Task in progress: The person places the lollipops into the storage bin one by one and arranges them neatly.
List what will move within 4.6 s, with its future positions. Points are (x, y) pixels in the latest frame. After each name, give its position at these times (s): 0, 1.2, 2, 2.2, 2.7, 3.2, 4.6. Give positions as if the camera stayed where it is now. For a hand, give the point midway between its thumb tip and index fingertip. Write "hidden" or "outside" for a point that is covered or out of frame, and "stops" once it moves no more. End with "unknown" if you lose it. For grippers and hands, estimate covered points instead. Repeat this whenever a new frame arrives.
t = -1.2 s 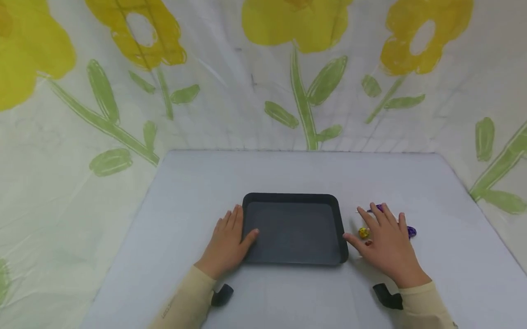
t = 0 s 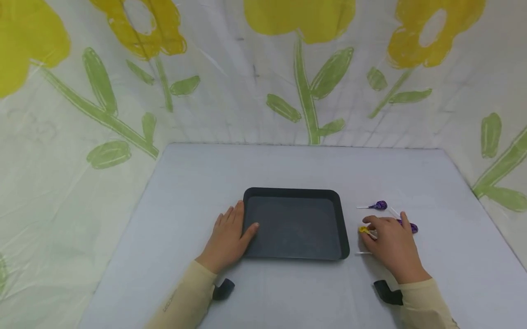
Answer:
yellow lollipop: (365, 231) (360, 215) (349, 214) (342, 215) (334, 210) (328, 207) (308, 198)
right hand: (361, 231) (358, 217) (345, 213) (339, 211) (332, 208) (326, 204) (307, 196)

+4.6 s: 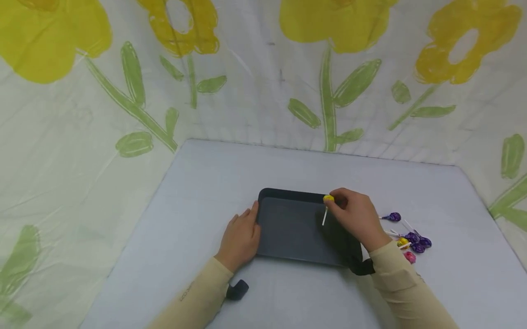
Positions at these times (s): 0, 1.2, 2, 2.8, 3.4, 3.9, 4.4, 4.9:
yellow lollipop: (328, 203) (303, 201) (287, 199) (273, 199) (269, 199) stops
right hand: (324, 201) (299, 200) (283, 198) (270, 198) (267, 199) (262, 199) stops

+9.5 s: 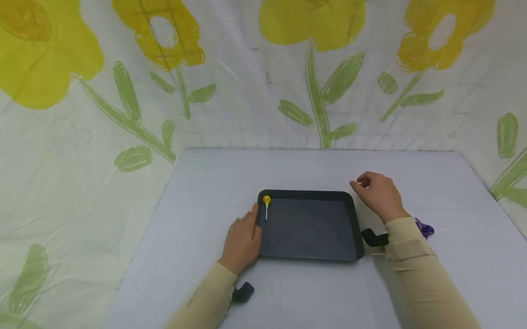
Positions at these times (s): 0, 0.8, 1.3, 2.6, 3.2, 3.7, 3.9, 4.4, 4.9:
purple lollipop: (390, 208) (390, 208) (390, 208) (388, 203) (388, 199) (383, 197) (380, 196) (372, 193) (362, 189)
right hand: (351, 182) (373, 191) (383, 197) (389, 206) (388, 199) (383, 198) (380, 196) (372, 193) (362, 189)

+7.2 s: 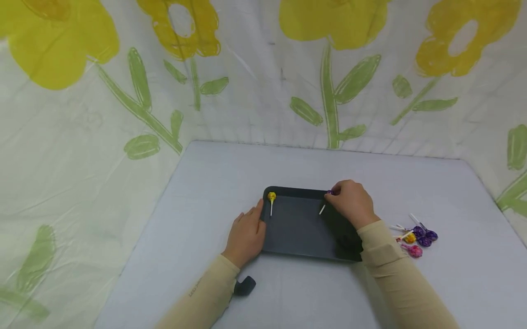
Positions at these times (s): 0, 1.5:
purple lollipop: (329, 196) (306, 201)
right hand: (326, 195) (303, 202)

